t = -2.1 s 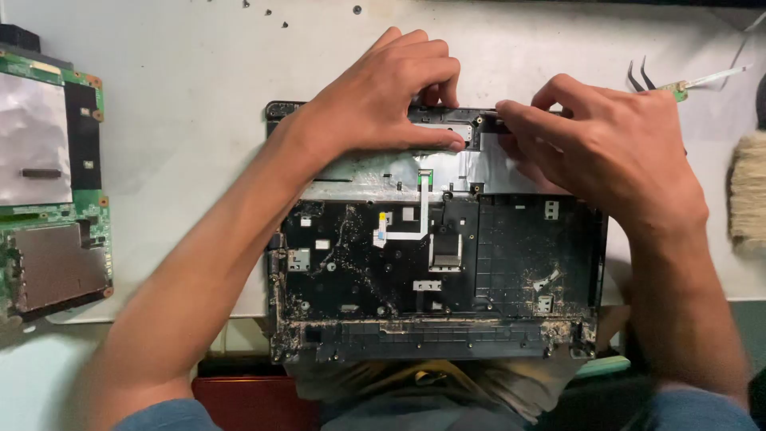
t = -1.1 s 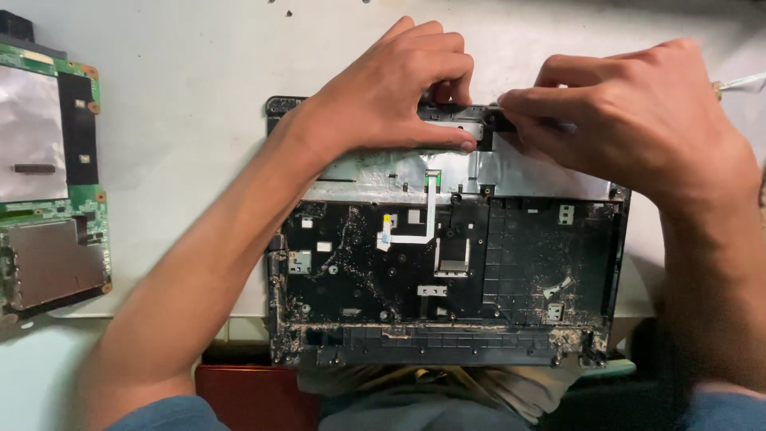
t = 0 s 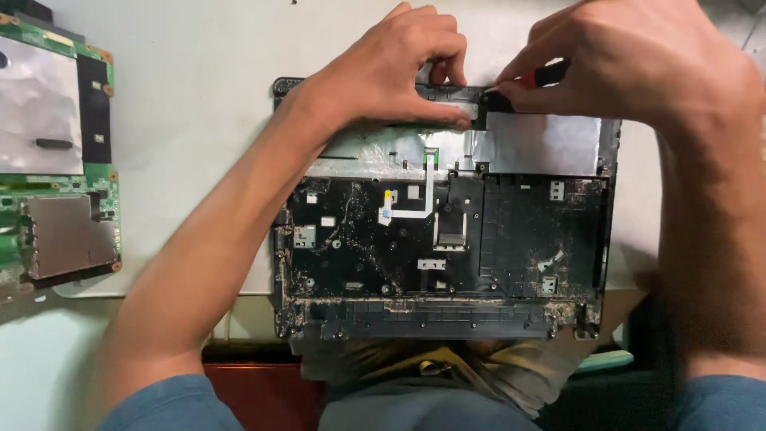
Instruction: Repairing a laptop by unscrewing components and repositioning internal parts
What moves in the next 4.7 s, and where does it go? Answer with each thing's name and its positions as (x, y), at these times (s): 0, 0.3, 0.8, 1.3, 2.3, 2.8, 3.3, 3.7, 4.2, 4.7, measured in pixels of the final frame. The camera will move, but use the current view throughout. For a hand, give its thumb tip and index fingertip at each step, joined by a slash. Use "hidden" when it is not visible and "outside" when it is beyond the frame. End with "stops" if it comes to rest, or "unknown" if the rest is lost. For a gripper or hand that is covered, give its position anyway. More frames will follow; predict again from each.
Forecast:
orange and black screwdriver: (543, 75) (529, 87) (520, 101) (520, 100) (514, 99) (524, 91) (533, 84) (524, 94) (521, 94) (519, 98)
left hand: (468, 126)/(449, 87) (444, 130)/(437, 85) (445, 130)/(423, 91) stops
right hand: (521, 93)/(525, 82) (505, 91)/(508, 84) (499, 80)/(511, 108) (490, 83)/(501, 99) (488, 75)/(502, 105) (488, 94)/(501, 93) (500, 92)/(505, 87) (491, 99)/(498, 96) (484, 94)/(494, 95) (488, 93)/(494, 101)

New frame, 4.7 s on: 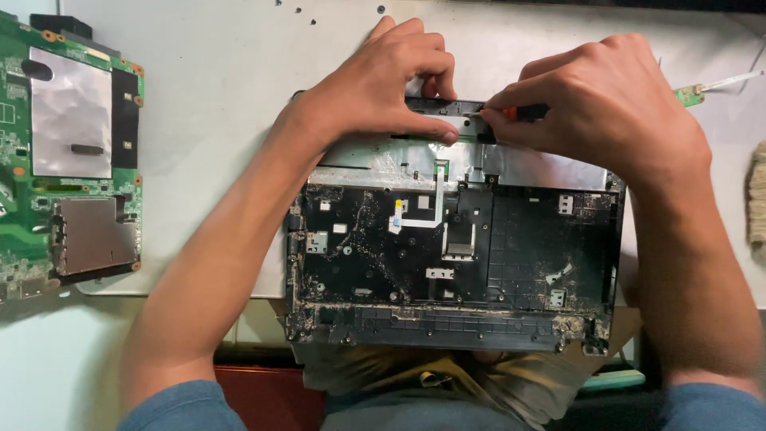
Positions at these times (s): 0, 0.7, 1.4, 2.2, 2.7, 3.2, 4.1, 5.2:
orange and black screwdriver: (527, 113) (536, 109) (525, 113) (532, 110) (552, 98) (540, 107) (518, 122) (520, 118)
left hand: (456, 142)/(435, 107) (456, 144)/(436, 107) (456, 143)/(436, 106) (457, 143)/(435, 106) (459, 143)/(435, 106) (456, 140)/(436, 105) (461, 140)/(440, 103) (411, 140)/(426, 102)
right hand: (497, 107)/(502, 115) (497, 112)/(510, 112) (497, 110)/(501, 113) (495, 110)/(507, 112) (522, 86)/(532, 103) (513, 105)/(537, 144) (496, 108)/(513, 128) (491, 122)/(496, 107)

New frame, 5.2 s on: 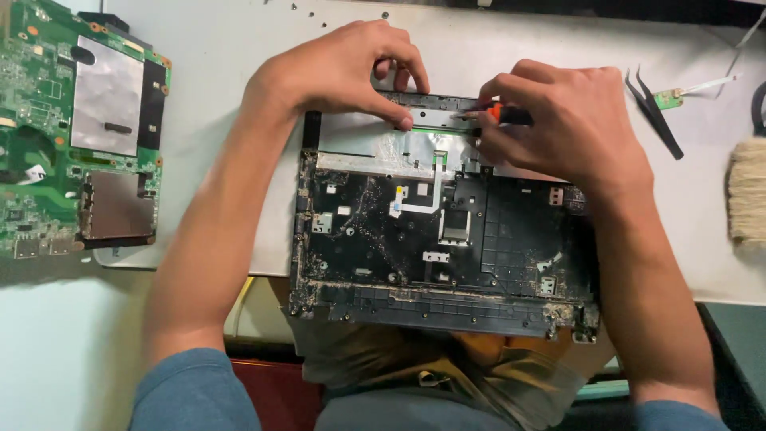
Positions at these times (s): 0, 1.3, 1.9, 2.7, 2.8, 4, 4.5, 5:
orange and black screwdriver: (510, 114) (509, 104) (509, 114) (500, 112) (497, 115) (493, 116) (483, 81) (508, 101)
left hand: (409, 131)/(424, 98) (417, 121)/(414, 100) (418, 125)/(414, 102) (418, 124)/(415, 101) (418, 125)/(416, 102) (416, 127)/(412, 103) (415, 124)/(412, 101) (422, 121)/(424, 96)
right hand: (483, 117)/(489, 103) (473, 93)/(490, 107) (473, 90)/(493, 110) (464, 102)/(481, 108) (460, 99)/(481, 111) (462, 106)/(474, 108) (462, 99)/(481, 90) (471, 107)/(474, 95)

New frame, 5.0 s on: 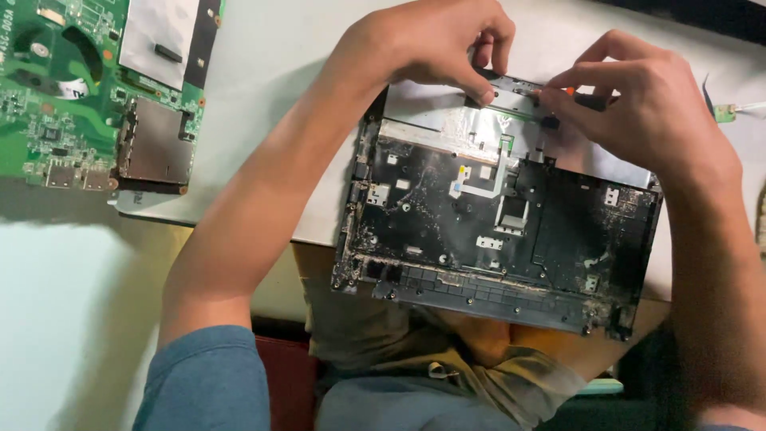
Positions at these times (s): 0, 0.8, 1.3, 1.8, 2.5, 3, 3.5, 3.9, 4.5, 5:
orange and black screwdriver: (586, 97) (583, 96) (620, 58) (606, 85) (587, 97) (593, 95) (591, 97) (595, 95) (574, 110) (577, 113)
right hand: (545, 98)/(549, 86) (544, 94)/(549, 99) (581, 84)/(579, 67) (575, 102)/(563, 90) (566, 108)/(556, 95) (562, 110)/(553, 94) (557, 105)/(551, 96) (560, 103)/(554, 96) (542, 118)/(545, 101) (544, 112)/(544, 100)

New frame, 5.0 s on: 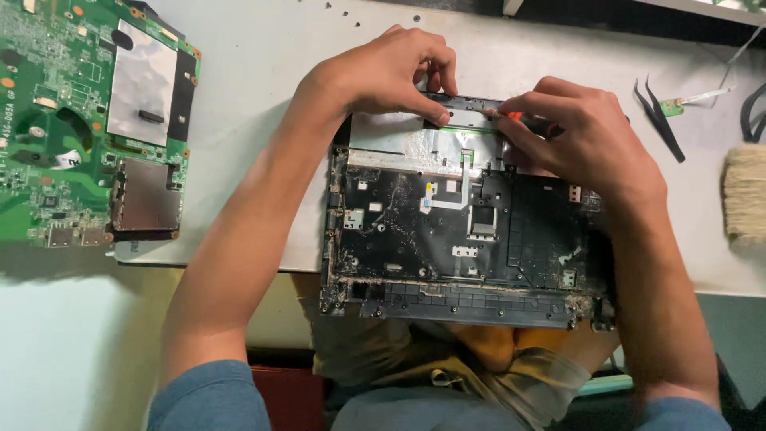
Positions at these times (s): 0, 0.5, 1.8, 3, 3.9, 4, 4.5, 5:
orange and black screwdriver: (530, 121) (523, 122) (521, 104) (520, 109) (499, 112) (508, 112) (496, 114) (511, 107)
left hand: (445, 127)/(444, 103) (445, 127)/(445, 102) (428, 130)/(448, 102) (429, 132)/(450, 102) (431, 128)/(450, 100) (428, 130)/(449, 100) (428, 129)/(450, 98) (426, 131)/(455, 86)
right hand: (500, 124)/(499, 112) (500, 129)/(498, 113) (491, 103)/(492, 101) (485, 110)/(494, 105) (466, 105)/(470, 104) (476, 105)/(479, 104) (460, 106)/(473, 113) (478, 102)/(481, 105)

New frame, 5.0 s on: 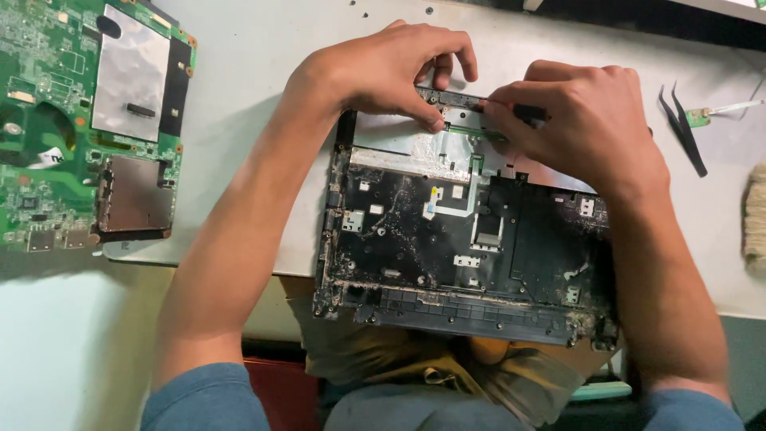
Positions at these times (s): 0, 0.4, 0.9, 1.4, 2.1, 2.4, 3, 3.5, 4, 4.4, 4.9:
orange and black screwdriver: (525, 111) (510, 115) (503, 116) (505, 113) (510, 114) (514, 117) (507, 116) (518, 115) (501, 122) stops
right hand: (490, 105)/(493, 107) (476, 107)/(466, 92) (469, 108)/(462, 96) (470, 105)/(464, 99) (474, 108)/(464, 99) (481, 109)/(472, 102) (469, 107)/(462, 95) (482, 108)/(473, 102) (463, 103)/(456, 90) (466, 107)/(460, 92) (466, 110)/(464, 100)

